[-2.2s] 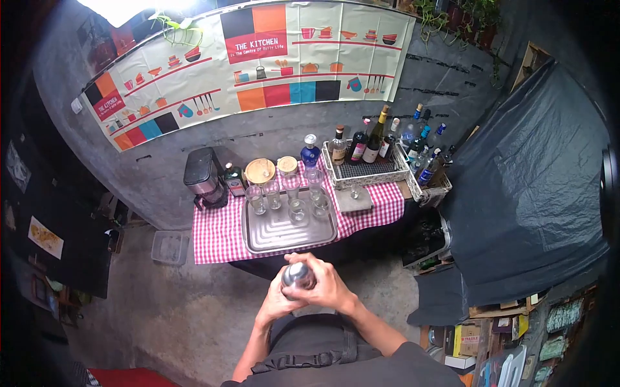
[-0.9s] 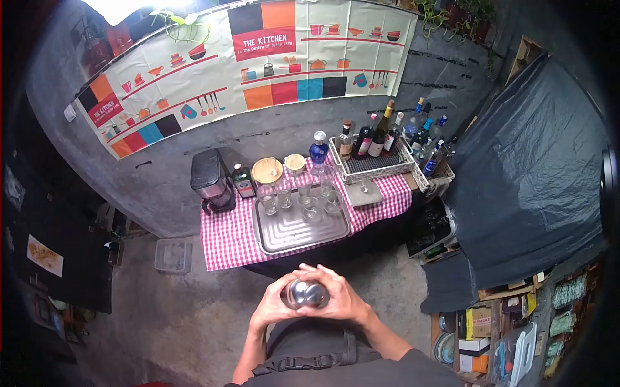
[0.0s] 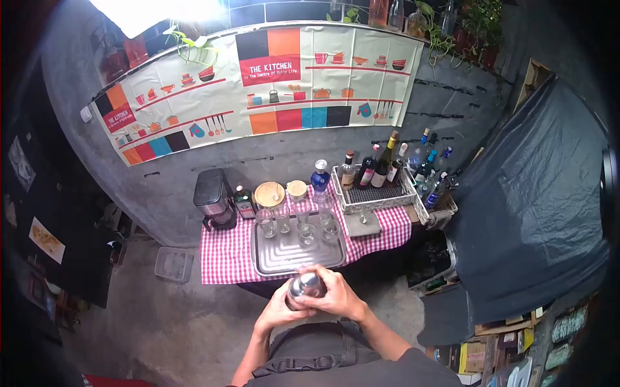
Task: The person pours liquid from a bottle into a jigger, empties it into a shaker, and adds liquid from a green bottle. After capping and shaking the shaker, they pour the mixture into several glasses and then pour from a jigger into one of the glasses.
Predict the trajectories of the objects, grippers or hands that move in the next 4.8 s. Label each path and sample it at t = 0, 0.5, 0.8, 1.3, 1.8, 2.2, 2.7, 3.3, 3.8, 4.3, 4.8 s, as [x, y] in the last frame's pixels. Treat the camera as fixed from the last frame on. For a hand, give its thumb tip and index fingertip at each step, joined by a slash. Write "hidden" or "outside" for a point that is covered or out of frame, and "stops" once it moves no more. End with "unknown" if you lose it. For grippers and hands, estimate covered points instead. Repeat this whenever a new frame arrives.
steel cocktail shaker cup: [299, 297] [335, 294] [353, 292] [364, 291] [351, 274] [342, 268] [344, 268] [347, 263] [362, 249] [368, 245] [367, 244]
domed steel shaker lid: [309, 284] [343, 289] [359, 282] [375, 284] [357, 265] [350, 255] [367, 234] [392, 248] [385, 217] stops
left hand: [314, 315]/[309, 281] [349, 307]/[335, 274] [367, 302]/[354, 278] [377, 299]/[363, 275] [360, 283]/[353, 263] [346, 283]/[348, 263] [345, 285]/[356, 258] [347, 277]/[354, 252] [372, 261]/[363, 240] [379, 254]/[367, 234] [378, 255]/[366, 234]
right hand: [301, 301]/[303, 275] [336, 304]/[333, 273] [352, 298]/[348, 273] [369, 298]/[363, 275] [346, 278]/[349, 255] [336, 273]/[340, 250] [354, 252]/[357, 235] [400, 241]/[388, 246] [389, 212]/[387, 222] [386, 214]/[388, 220] [395, 215]/[394, 224]

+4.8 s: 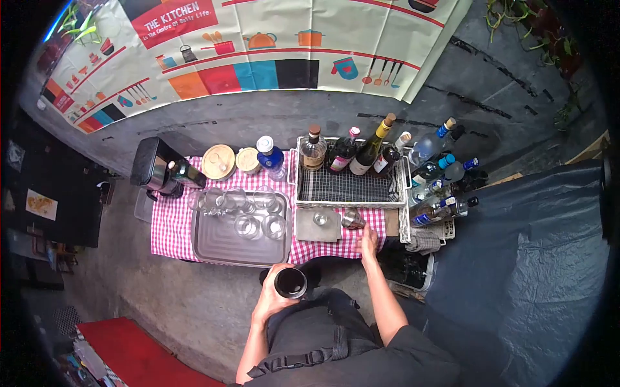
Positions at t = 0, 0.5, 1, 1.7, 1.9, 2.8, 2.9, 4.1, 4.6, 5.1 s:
steel cocktail shaker cup: [291, 283] [280, 285] [239, 281] [251, 244] [252, 240] [252, 234] [251, 234] [252, 235] [252, 235] [262, 235]
left hand: [301, 298]/[293, 269] [290, 298]/[276, 271] [238, 294]/[229, 269] [215, 260]/[213, 239] stops
right hand: [366, 223]/[365, 229] [276, 310]/[275, 264] [229, 296]/[238, 264] [239, 252]/[260, 235] [240, 247]/[261, 230] [245, 245]/[260, 224] [245, 245]/[259, 223] [247, 247]/[260, 224] [247, 247]/[260, 223] [248, 244]/[271, 224]

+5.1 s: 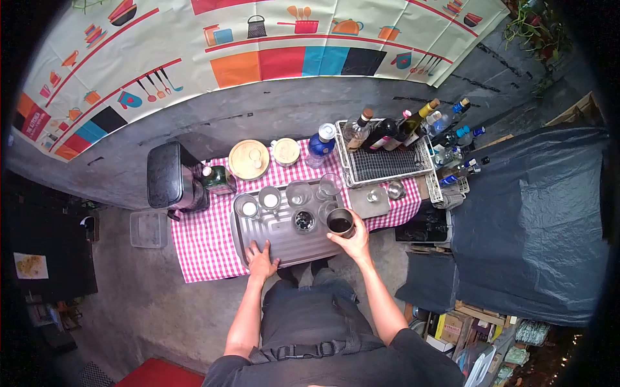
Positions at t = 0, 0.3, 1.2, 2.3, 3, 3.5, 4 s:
steel cocktail shaker cup: [340, 223] [354, 220] [352, 217] stops
right hand: [328, 235]/[345, 210] [344, 232]/[360, 208] [346, 231]/[357, 205] stops

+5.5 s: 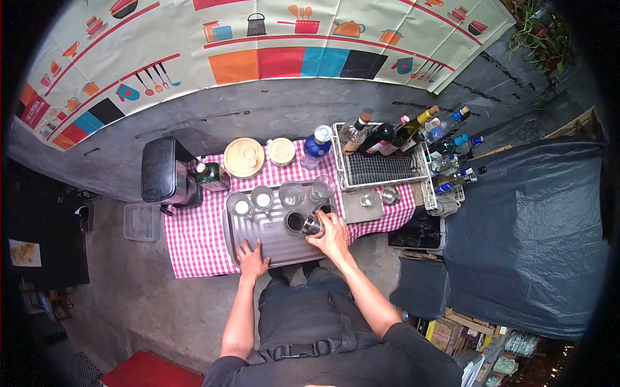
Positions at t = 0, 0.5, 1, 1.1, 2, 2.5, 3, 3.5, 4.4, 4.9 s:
steel cocktail shaker cup: [314, 225] [311, 225] [325, 223] [334, 221] [335, 215] [340, 216] [379, 216] [398, 258] [427, 222] [420, 200]
right hand: [310, 240]/[318, 212] [310, 238]/[315, 212] [316, 239]/[330, 211] [328, 237]/[344, 210] [341, 230]/[343, 203] [341, 231]/[347, 202] [361, 226]/[387, 204] [381, 264]/[409, 248] [417, 228]/[432, 214] [411, 207]/[427, 192]

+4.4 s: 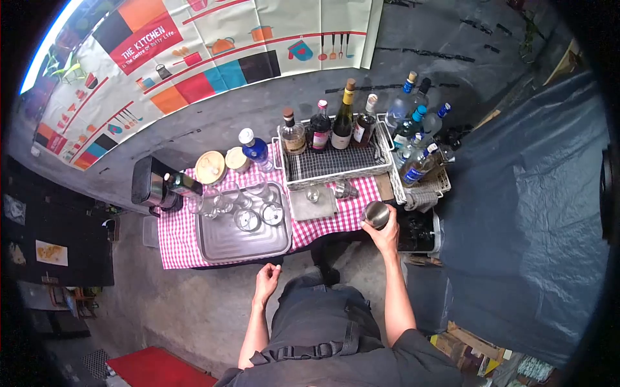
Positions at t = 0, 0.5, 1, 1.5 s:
steel cocktail shaker cup: [377, 215] [376, 192] [371, 183] [373, 179]
left hand: [279, 266]/[276, 274] [312, 232]/[308, 235] [321, 221]/[316, 224] [328, 206]/[323, 208]
right hand: [362, 223]/[384, 205] [365, 200]/[385, 182] [364, 192]/[378, 172] [367, 192]/[384, 169]

